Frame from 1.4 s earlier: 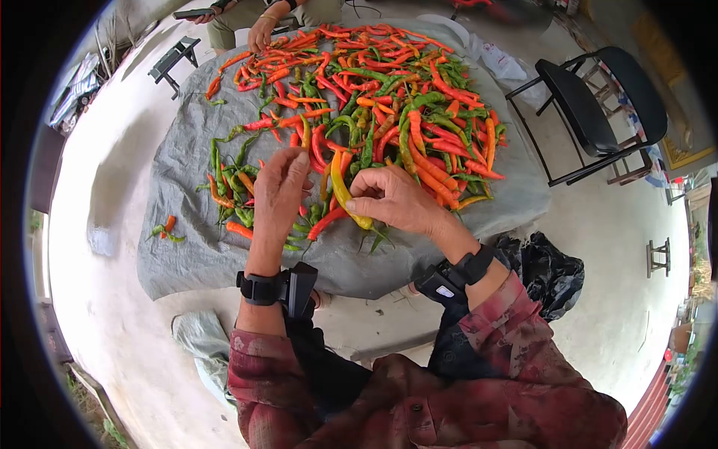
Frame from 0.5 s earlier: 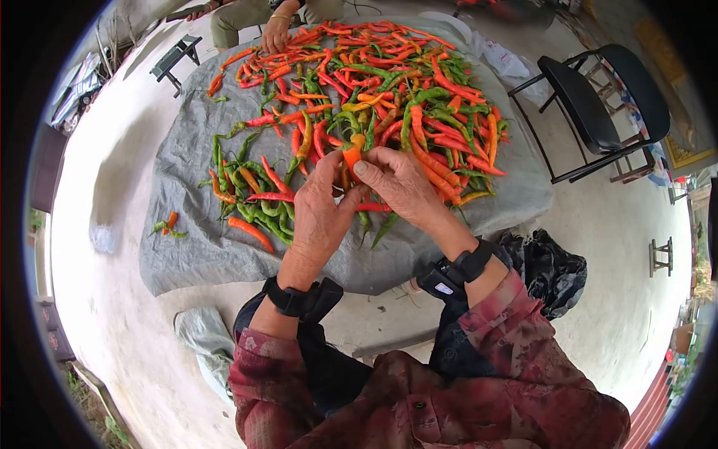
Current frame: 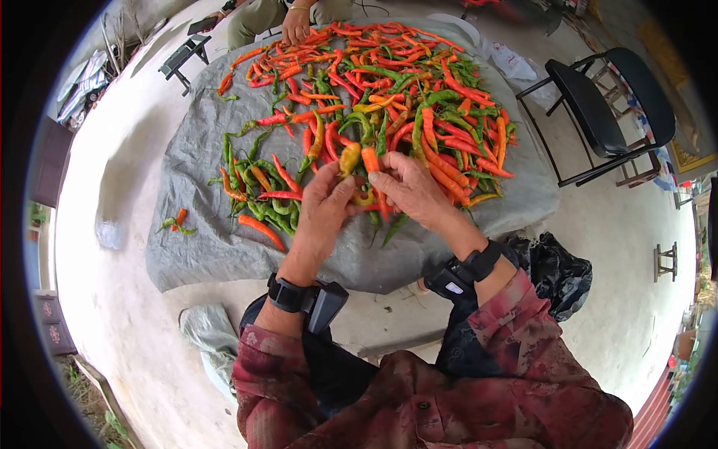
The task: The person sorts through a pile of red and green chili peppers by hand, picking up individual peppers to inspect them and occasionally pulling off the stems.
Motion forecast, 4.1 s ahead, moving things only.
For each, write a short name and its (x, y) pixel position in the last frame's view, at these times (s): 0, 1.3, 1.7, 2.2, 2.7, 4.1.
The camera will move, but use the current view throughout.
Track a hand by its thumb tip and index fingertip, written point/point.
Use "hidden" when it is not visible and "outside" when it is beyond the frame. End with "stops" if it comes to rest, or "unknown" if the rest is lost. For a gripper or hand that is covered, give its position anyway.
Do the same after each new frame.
yellow-green chili pepper: (351, 163) (366, 176) (369, 191) stops
short orange chili pepper: (372, 168) (337, 150) (337, 150) (337, 150) hidden hidden
slender red chili pepper: hidden hidden hidden (339, 177) (368, 154) (420, 133)
olive-green chili pepper: hidden (370, 140) (372, 107) hidden hidden hidden
left hand: (346, 173)/(349, 161) (379, 207)/(370, 203) (261, 217)/(268, 188) (307, 174)/(319, 153) (347, 162)/(345, 122) (364, 170)/(352, 166)
right hand: (370, 175)/(375, 177) (370, 162)/(368, 175) (404, 124)/(402, 111) (368, 167)/(366, 160) (360, 173)/(365, 165) (407, 129)/(399, 132)

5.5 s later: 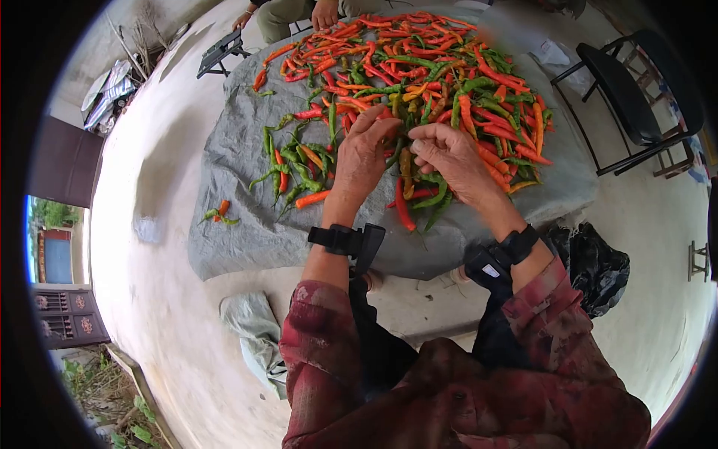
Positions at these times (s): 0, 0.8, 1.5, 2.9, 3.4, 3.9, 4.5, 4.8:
long green chili pepper: hidden hidden (405, 161) (405, 161) (405, 161) (394, 151) (423, 120) (415, 125)
crooked green chili pepper: hidden hidden hidden (443, 130) (438, 94) hidden hidden hidden
red-orange chili pepper: hidden hidden (364, 135) (384, 128) (346, 122) (436, 140) (467, 114) (467, 114)
left hand: (376, 136)/(391, 116) (353, 148)/(334, 123) (342, 147)/(324, 143) (373, 140)/(382, 132) (352, 146)/(344, 126) (395, 169)/(384, 164) (418, 179)/(404, 157) (406, 168)/(397, 155)
right hand: (414, 140)/(409, 136) (402, 163)/(399, 162) (414, 156)/(411, 160) (451, 113)/(443, 119) (452, 110)/(437, 108) (449, 121)/(442, 131) (406, 154)/(414, 164) (411, 151)/(410, 156)

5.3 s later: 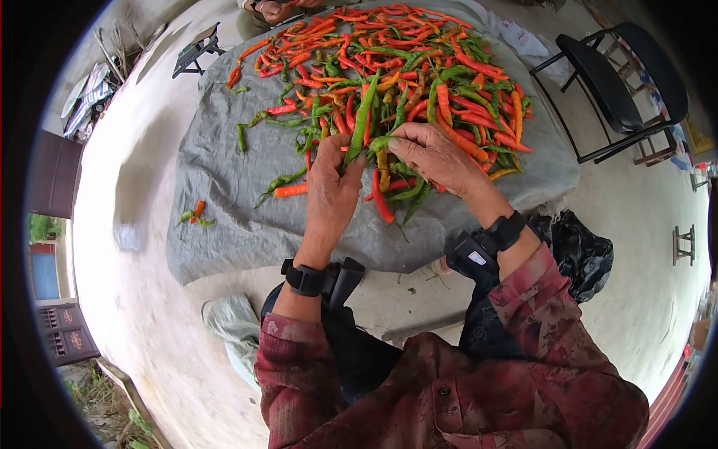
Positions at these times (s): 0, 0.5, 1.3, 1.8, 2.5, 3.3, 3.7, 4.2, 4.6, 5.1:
long orange-red chili pepper: (291, 191) (291, 191) (309, 133) (399, 151) (329, 85) (291, 121) (318, 114) (366, 117) (283, 136) (367, 112)
long green chili pepper: (362, 118) (398, 112) (455, 97) stops
straight orange chili pepper: hidden hidden hidden hidden (382, 86) (391, 100) (381, 101) (381, 101) (381, 101) hidden
mustard-yellow chili pepper: hidden hidden hidden hidden hidden (332, 170) (355, 148) (385, 170) (374, 149) (346, 105)
left hand: (360, 158)/(351, 140) (379, 157)/(383, 153) (315, 162)/(311, 155) (346, 156)/(339, 157) (337, 118)/(327, 99) (329, 145)/(328, 130) (356, 144)/(353, 128) (384, 157)/(385, 139) (315, 142)/(327, 134) (370, 165)/(376, 154)
right hand: (390, 143)/(396, 160) (381, 140)/(368, 146) (397, 125)/(407, 104) (394, 132)/(394, 144) (395, 130)/(389, 140) (383, 123)/(379, 121) (372, 128)/(374, 128) (391, 126)/(394, 142) (402, 105)/(402, 118) (359, 154)/(369, 154)

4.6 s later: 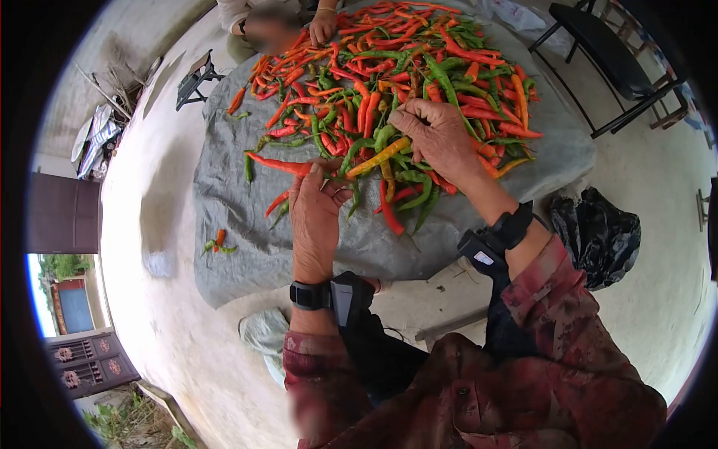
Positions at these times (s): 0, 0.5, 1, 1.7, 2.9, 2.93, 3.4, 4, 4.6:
long orange-red chili pepper: (280, 165) (364, 125) (347, 163) (412, 68) stops
mustard-yellow chili pepper: (378, 158) (342, 119) stops
curved orange chili pepper: hidden hidden hidden (325, 156) (357, 104) (356, 87) hidden hidden hidden
wrinkled green chili pepper: hidden hidden hidden (341, 173) (367, 116) (364, 100) hidden hidden hidden
curly green chili pepper: hidden hidden hidden hidden hidden hidden (358, 156) (348, 189) (383, 140)
left hand: (313, 166)/(323, 155) (370, 180)/(376, 167) (303, 193)/(301, 173) (333, 165)/(333, 163) (328, 172)/(323, 173) (336, 178)/(328, 178) (366, 189)/(360, 190) (320, 171)/(329, 175) (248, 170)/(243, 169)
right hand: (391, 115)/(395, 127) (357, 171)/(370, 167) (369, 181)/(386, 188) (349, 188)/(360, 189) (386, 117)/(375, 126) (389, 115)/(379, 121) (359, 165)/(378, 173) (359, 200)/(366, 200) (350, 181)/(348, 182)

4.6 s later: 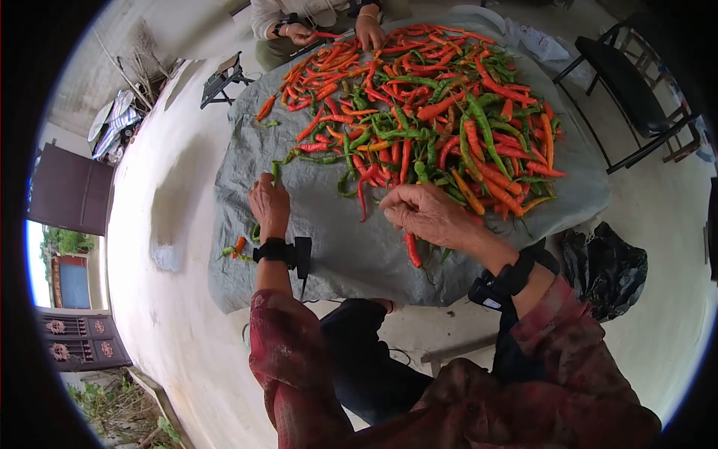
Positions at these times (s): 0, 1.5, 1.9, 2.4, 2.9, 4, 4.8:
left hand: (276, 182)/(271, 179) (544, 174)/(548, 150) (504, 145)/(511, 130) (396, 88)/(402, 70) (357, 106)/(354, 71) (326, 127)/(325, 97) (370, 215)/(368, 166)
right hand: (387, 209)/(383, 209) (594, 191)/(574, 206) (593, 194)/(576, 203) (582, 193)/(564, 202) (576, 196)/(559, 200) (541, 182)/(523, 185) (461, 143)/(452, 150)

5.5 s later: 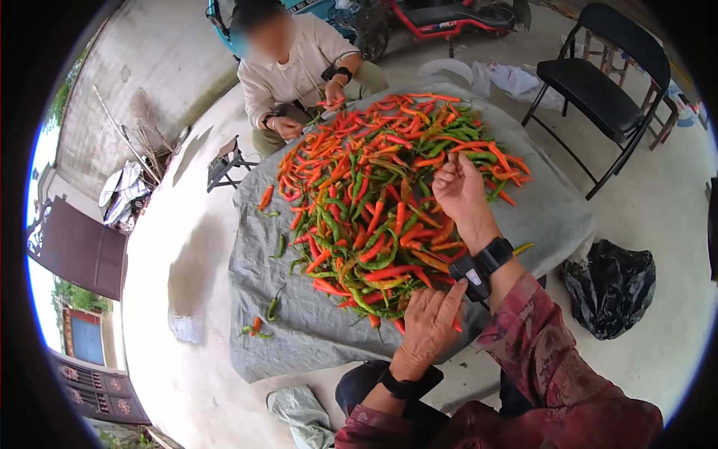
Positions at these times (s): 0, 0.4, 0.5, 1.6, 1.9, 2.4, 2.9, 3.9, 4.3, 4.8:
left hand: (455, 305)/(462, 280) (451, 304)/(451, 271) (447, 300)/(449, 270) (446, 305)/(454, 278) (445, 306)/(453, 276) (445, 304)/(452, 278) (464, 331)/(459, 318) (389, 265)/(389, 251) (419, 270)/(409, 255) (419, 271)/(415, 258)
right hand: (463, 153)/(454, 157) (463, 153)/(453, 156) (462, 152)/(453, 156) (457, 156)/(447, 162) (457, 156)/(446, 162) (456, 155)/(448, 161) (389, 250)/(393, 257) (415, 251)/(409, 254) (416, 247)/(415, 248) (422, 237)/(424, 237)

